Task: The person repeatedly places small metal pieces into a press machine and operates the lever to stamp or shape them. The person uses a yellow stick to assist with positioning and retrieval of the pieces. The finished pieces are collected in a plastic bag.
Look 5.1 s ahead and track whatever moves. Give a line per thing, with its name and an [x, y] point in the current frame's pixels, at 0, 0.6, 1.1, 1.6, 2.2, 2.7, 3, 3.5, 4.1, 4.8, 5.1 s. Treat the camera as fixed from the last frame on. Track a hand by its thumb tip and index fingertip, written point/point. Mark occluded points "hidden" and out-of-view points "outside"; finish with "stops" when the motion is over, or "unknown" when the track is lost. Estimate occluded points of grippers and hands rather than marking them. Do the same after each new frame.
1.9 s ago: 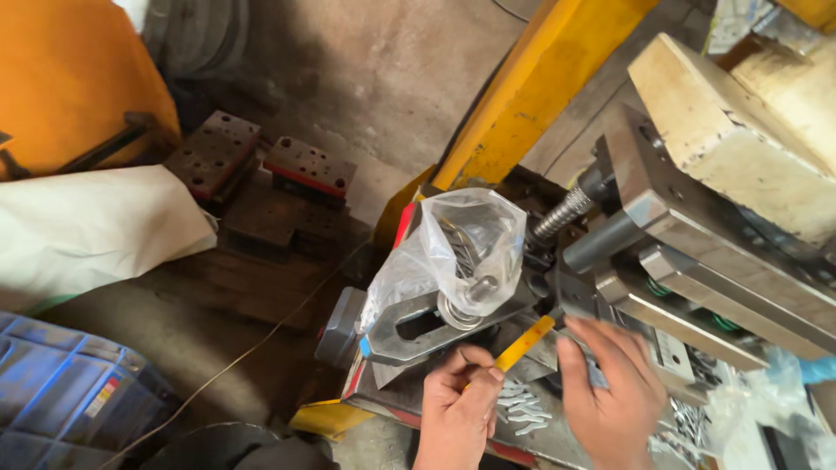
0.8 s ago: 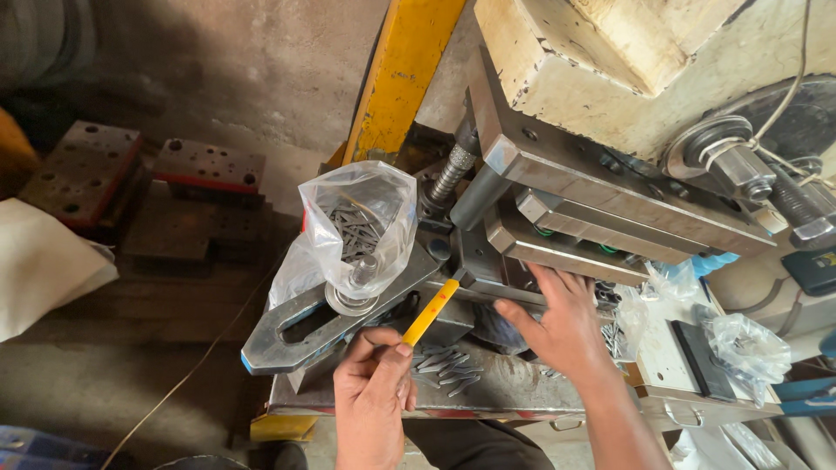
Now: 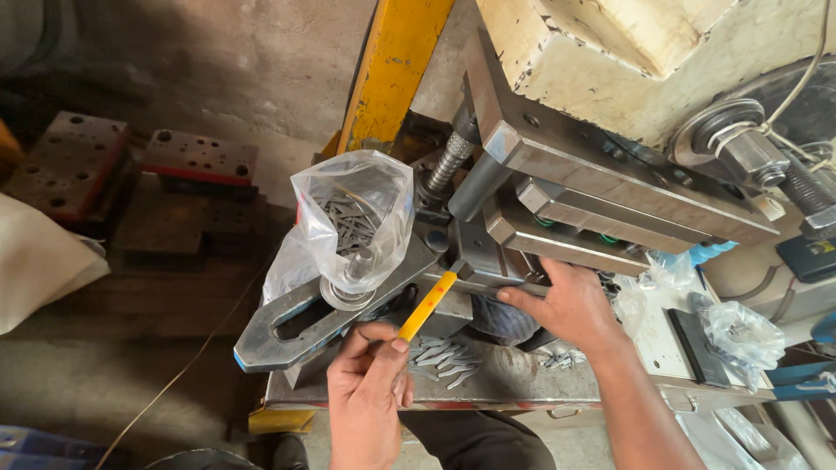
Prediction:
yellow stick with metal tip: [427, 305] [437, 299] [450, 288] [471, 270] [433, 302] [432, 304] [435, 305] [430, 305] [430, 311] stops
left hand: [399, 342]/[400, 342] [408, 336]/[408, 334] [423, 324]/[423, 323] [441, 308]/[440, 311] [406, 340]/[406, 344] [404, 339]/[406, 343] [407, 343]/[409, 342] [399, 343]/[402, 348] [400, 350]/[399, 352] stops
right hand: [502, 295]/[524, 239] [519, 294]/[536, 246] [556, 280]/[563, 263] [581, 268]/[577, 256] [488, 284]/[500, 248] [479, 279]/[504, 228] [491, 279]/[512, 225] [488, 284]/[520, 247] [484, 403]/[491, 380] [474, 404]/[473, 381] [511, 390]/[508, 368]

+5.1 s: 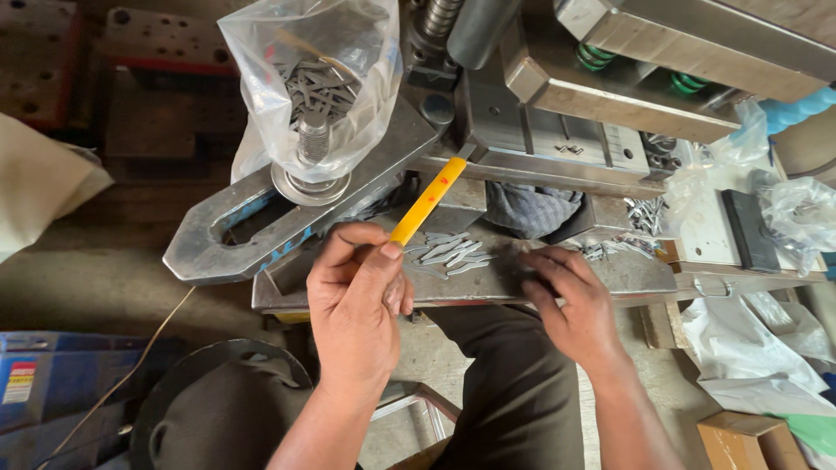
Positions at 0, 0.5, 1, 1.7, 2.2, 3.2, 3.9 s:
yellow stick with metal tip: [428, 201] [428, 200] [426, 199] [431, 197] [441, 197] [445, 194] [447, 194]
small thin metal piece: hidden hidden [531, 284] [538, 280] [549, 284] hidden hidden
left hand: [392, 248]/[389, 246] [391, 248]/[386, 244] [390, 249]/[385, 246] [398, 242]/[397, 241] [413, 237]/[416, 237] [421, 235]/[424, 236] [424, 236]/[427, 235]
right hand: [529, 284]/[527, 261] [526, 278]/[531, 272] [528, 306]/[538, 278] [549, 291]/[559, 287] [562, 296]/[566, 290] [538, 138]/[558, 108] [546, 133]/[558, 93]

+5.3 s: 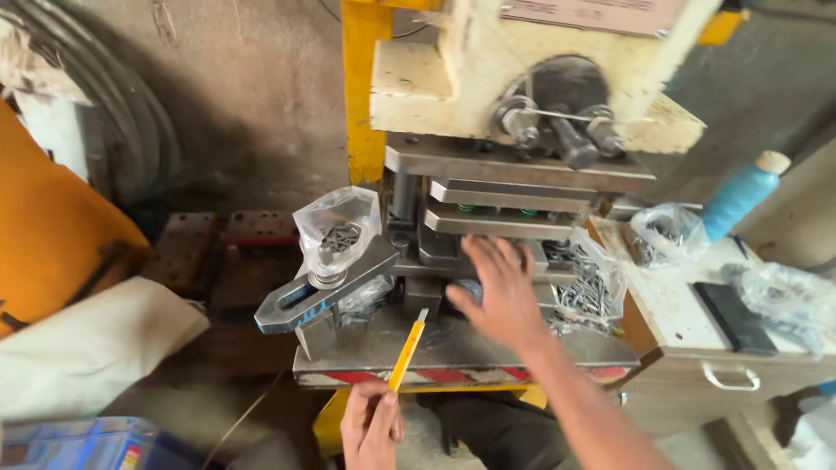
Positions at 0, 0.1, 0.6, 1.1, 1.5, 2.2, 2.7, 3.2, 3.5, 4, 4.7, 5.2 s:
yellow stick with metal tip: [408, 352] [402, 372] [472, 255] [475, 255] [441, 250] [444, 251] [445, 248] [459, 248] [452, 297] [419, 328] [436, 331] [441, 328]
small thin metal piece: hidden hidden [500, 358] [501, 368] [433, 310] [431, 312] [433, 311] hidden hidden hidden hidden hidden
left hand: [390, 395]/[389, 391] [386, 413]/[384, 410] [452, 269]/[453, 269] [456, 272]/[456, 270] [426, 261]/[426, 259] [432, 254]/[428, 251] [430, 250]/[427, 248] [444, 251]/[439, 251] [420, 319]/[419, 322] [391, 355]/[393, 354] [411, 356]/[411, 352] [417, 352]/[417, 351]
right hand: [451, 293]/[468, 247] [457, 334]/[468, 303] [478, 360]/[479, 345] [481, 373]/[482, 353] [512, 314]/[529, 269] [495, 286]/[514, 243] [490, 283]/[509, 242] [489, 282]/[509, 246] [506, 282]/[515, 251] [601, 281]/[603, 265] [479, 287]/[501, 235] [482, 280]/[510, 235]

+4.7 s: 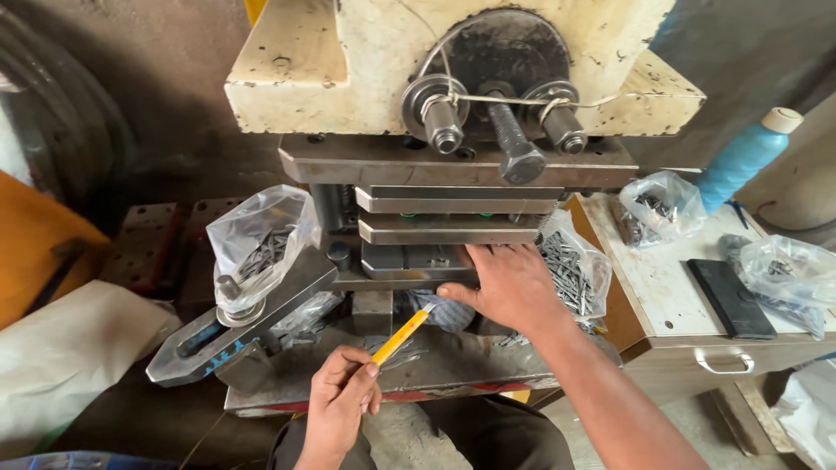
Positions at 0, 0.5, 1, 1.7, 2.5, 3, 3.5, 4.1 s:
yellow stick with metal tip: [400, 337] [404, 334] [405, 334] [426, 356] [455, 377] [449, 377] [443, 375] [431, 373]
left hand: [372, 368]/[372, 363] [377, 364]/[377, 362] [376, 363]/[376, 360] [382, 382]/[379, 382] [411, 411]/[404, 403] [405, 412]/[399, 404] [398, 408]/[395, 398] [386, 407]/[387, 399]
right hand: [439, 293]/[463, 230] [442, 285]/[472, 231] [464, 284]/[489, 236] [477, 293]/[503, 242] [499, 298]/[518, 243] [485, 301]/[519, 244] [494, 300]/[524, 256] [525, 277]/[518, 270]

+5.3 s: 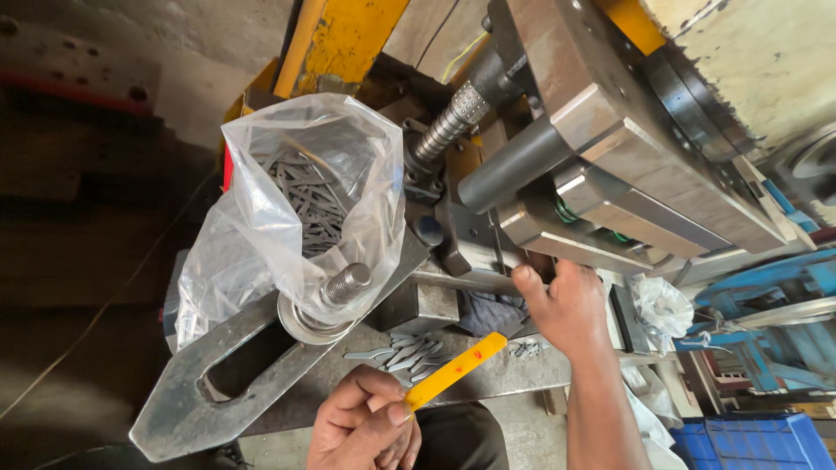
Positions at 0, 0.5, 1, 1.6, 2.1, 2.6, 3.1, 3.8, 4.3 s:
yellow stick with metal tip: [455, 371] [453, 373] [415, 362] [364, 354] [362, 356] [384, 361] [388, 362] [389, 356] [398, 348]
small thin metal piece: hidden hidden hidden hidden hidden hidden [494, 359] [502, 357] [471, 354]
left hand: [400, 411]/[395, 400] [397, 414]/[392, 405] [358, 418]/[358, 402] [320, 411]/[325, 392] [316, 411]/[327, 390] [338, 418]/[343, 399] [348, 414]/[351, 395] [342, 409]/[346, 392] [360, 394]/[362, 379]
right hand: [513, 271]/[547, 270] [518, 282]/[551, 246] [569, 356]/[581, 337] [531, 354]/[538, 344] [517, 359]/[529, 366] [516, 367]/[519, 360] [501, 365]/[500, 350] [509, 364]/[512, 353] [487, 360]/[491, 352]

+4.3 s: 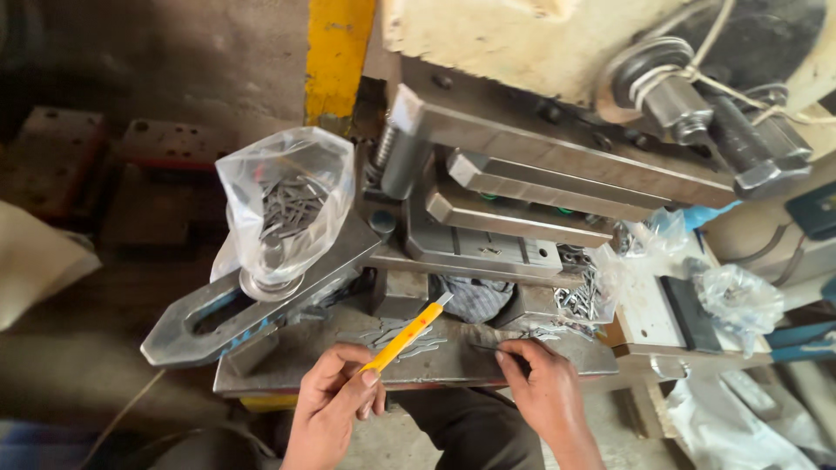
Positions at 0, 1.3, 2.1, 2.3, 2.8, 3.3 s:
yellow stick with metal tip: [404, 338] [424, 333] stops
left hand: [370, 377]/[372, 365] [400, 370]/[404, 365] [399, 371]/[403, 365] [399, 372]/[402, 366] stops
right hand: [501, 353]/[505, 345] [506, 238]/[522, 198] [494, 262]/[532, 212] [506, 253]/[540, 208] [514, 238]/[537, 201] [496, 264]/[535, 219]

